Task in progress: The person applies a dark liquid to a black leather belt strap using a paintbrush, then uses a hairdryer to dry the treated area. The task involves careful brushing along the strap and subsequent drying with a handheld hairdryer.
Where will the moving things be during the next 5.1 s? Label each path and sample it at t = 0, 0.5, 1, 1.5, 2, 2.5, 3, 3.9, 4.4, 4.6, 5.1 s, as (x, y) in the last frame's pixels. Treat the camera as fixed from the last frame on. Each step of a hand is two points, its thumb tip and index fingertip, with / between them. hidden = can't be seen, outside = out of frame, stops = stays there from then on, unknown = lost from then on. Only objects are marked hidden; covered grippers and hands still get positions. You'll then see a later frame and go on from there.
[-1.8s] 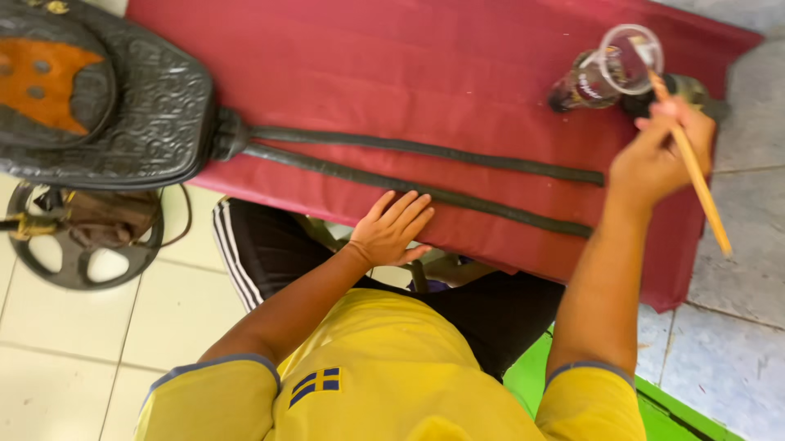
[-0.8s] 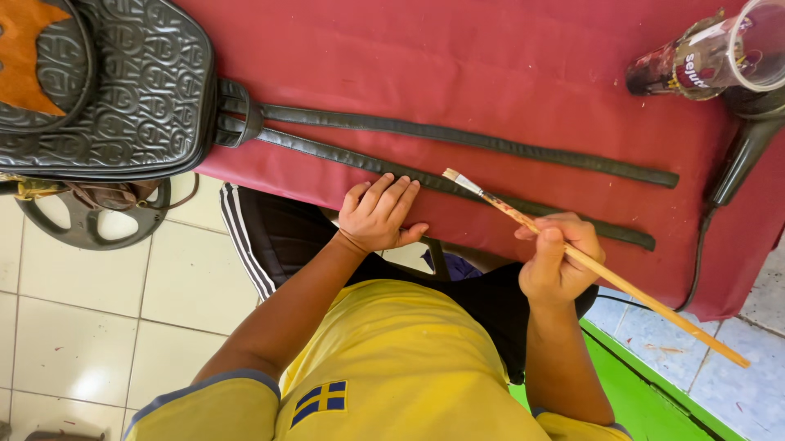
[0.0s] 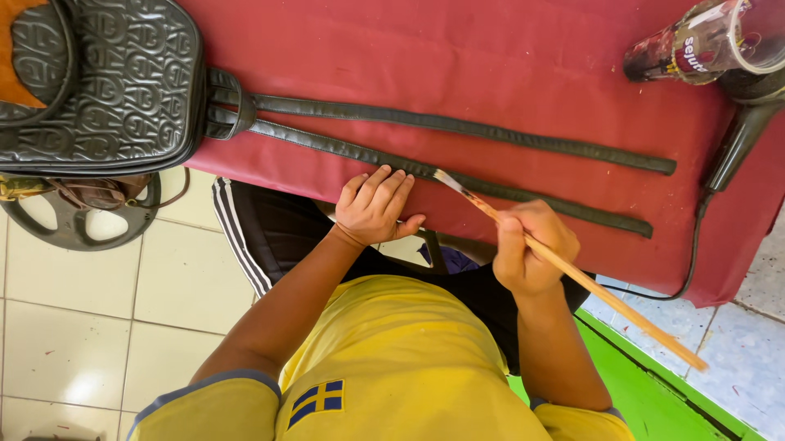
long wooden paintbrush: (570, 269) (529, 232) (496, 222) (465, 228) (494, 231) (502, 240) (482, 227) (529, 228) (557, 228) (551, 235) (532, 246)
left hand: (422, 218)/(412, 178) (367, 201)/(349, 155) stops
right hand: (509, 212)/(500, 221) (466, 186)/(458, 193) (437, 178)/(433, 190) (407, 183)/(411, 194) (435, 177)/(438, 193) (438, 190)/(440, 203) (421, 189)/(418, 198) (459, 188)/(457, 197) (496, 184)/(500, 197) (484, 194)/(482, 202) (473, 205)/(478, 215)

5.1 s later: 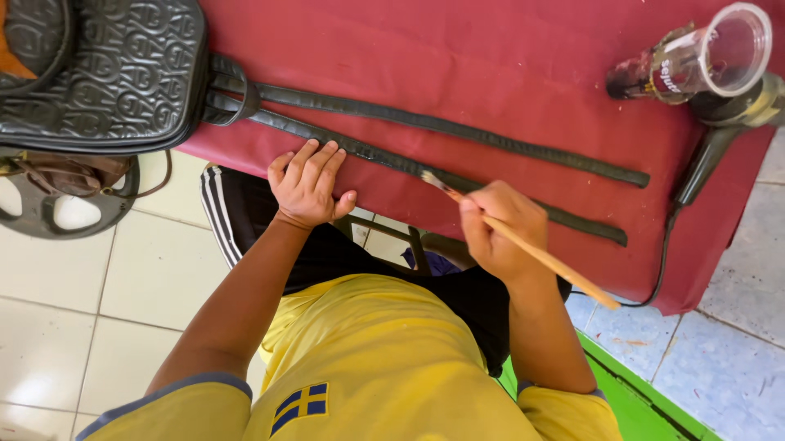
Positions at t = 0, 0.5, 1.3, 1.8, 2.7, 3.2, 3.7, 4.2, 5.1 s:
long wooden paintbrush: (520, 240) (529, 249) (564, 221) (549, 228) (546, 257) (584, 258) (577, 267) (559, 264) (576, 287)
right hand: (466, 199)/(469, 209) (465, 201)/(463, 211) (499, 181)/(497, 193) (500, 189)/(503, 201) (505, 210)/(505, 224) (528, 206)/(521, 219) (532, 215)/(533, 234) (512, 215)/(510, 225) (526, 235)/(521, 245)

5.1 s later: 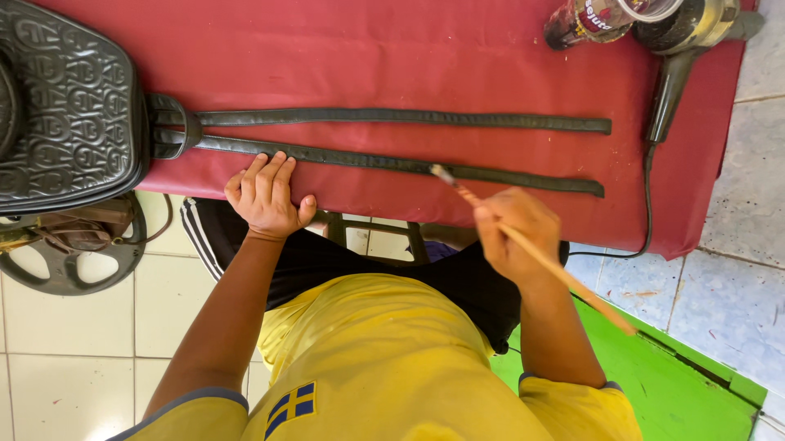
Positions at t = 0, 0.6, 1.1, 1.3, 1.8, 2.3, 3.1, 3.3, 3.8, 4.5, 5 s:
long wooden paintbrush: (534, 250) (534, 256) (494, 220) (420, 179) (381, 169) (361, 167) (357, 159) (363, 166) (420, 152) (466, 166) (549, 214)
right hand: (475, 207)/(475, 218) (479, 212)/(479, 225) (433, 187)/(433, 196) (360, 162)/(363, 170) (316, 157)/(323, 164) (306, 160)/(319, 167) (312, 151)/(324, 158) (313, 158)/(328, 167) (355, 151)/(368, 161) (411, 159)/(419, 169) (485, 182)/(486, 194)

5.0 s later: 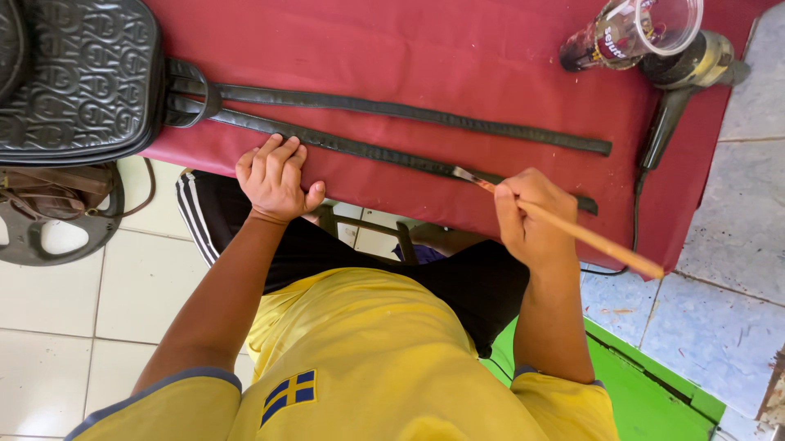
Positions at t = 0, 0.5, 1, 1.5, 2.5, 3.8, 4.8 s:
long wooden paintbrush: (558, 222) (550, 248) (576, 258) (557, 257) (567, 254) (592, 264) (754, 42)
right hand: (500, 185)/(499, 197) (505, 209)/(499, 217) (540, 213)/(534, 222) (519, 215)/(515, 226) (540, 211)/(533, 220) (556, 215)/(549, 226) (713, 7)/(697, 37)

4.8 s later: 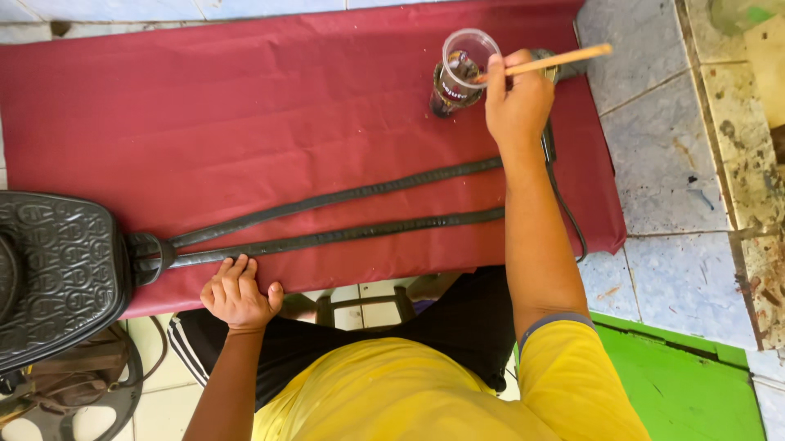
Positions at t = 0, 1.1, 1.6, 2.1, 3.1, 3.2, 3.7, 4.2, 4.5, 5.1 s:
long wooden paintbrush: (537, 65) (508, 123) (511, 119) (517, 128) (588, 255) (597, 259) (570, 256) (544, 272) (528, 267) (574, 252)
right hand: (495, 56)/(500, 75) (483, 88)/(484, 94) (484, 84)/(485, 91) (498, 93)/(500, 94) (548, 222)/(546, 232) (547, 225)/(543, 236) (530, 225)/(532, 236) (512, 236)/(510, 244) (495, 239)/(495, 245) (539, 225)/(537, 237)

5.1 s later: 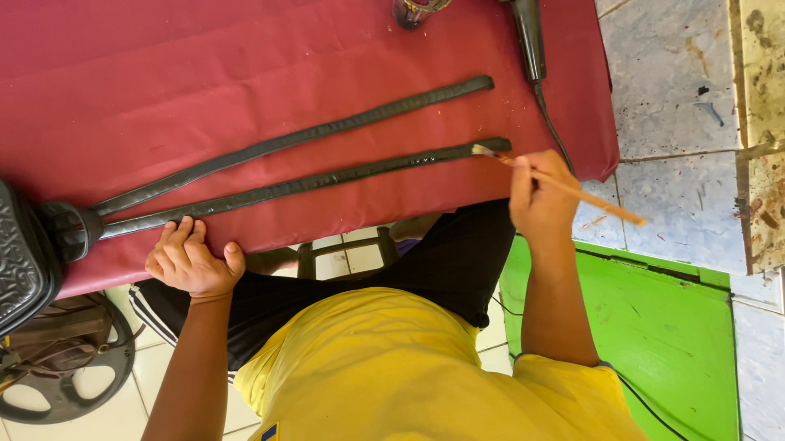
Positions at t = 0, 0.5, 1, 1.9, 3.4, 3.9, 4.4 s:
long wooden paintbrush: (561, 185) (589, 178) (604, 168) (625, 183) (613, 197) (629, 189) (635, 187)
left hand: (232, 249)/(204, 225) (233, 249)/(204, 225) (233, 248)/(204, 224) (234, 246)/(202, 224) (505, 200)/(492, 152) (500, 201)/(490, 153) (495, 203)/(492, 176)
right hand: (521, 156)/(519, 170) (537, 151)/(531, 165) (554, 143)/(547, 154) (590, 155)/(576, 161) (583, 167)/(570, 172) (588, 159)/(574, 165) (587, 153)/(573, 160)

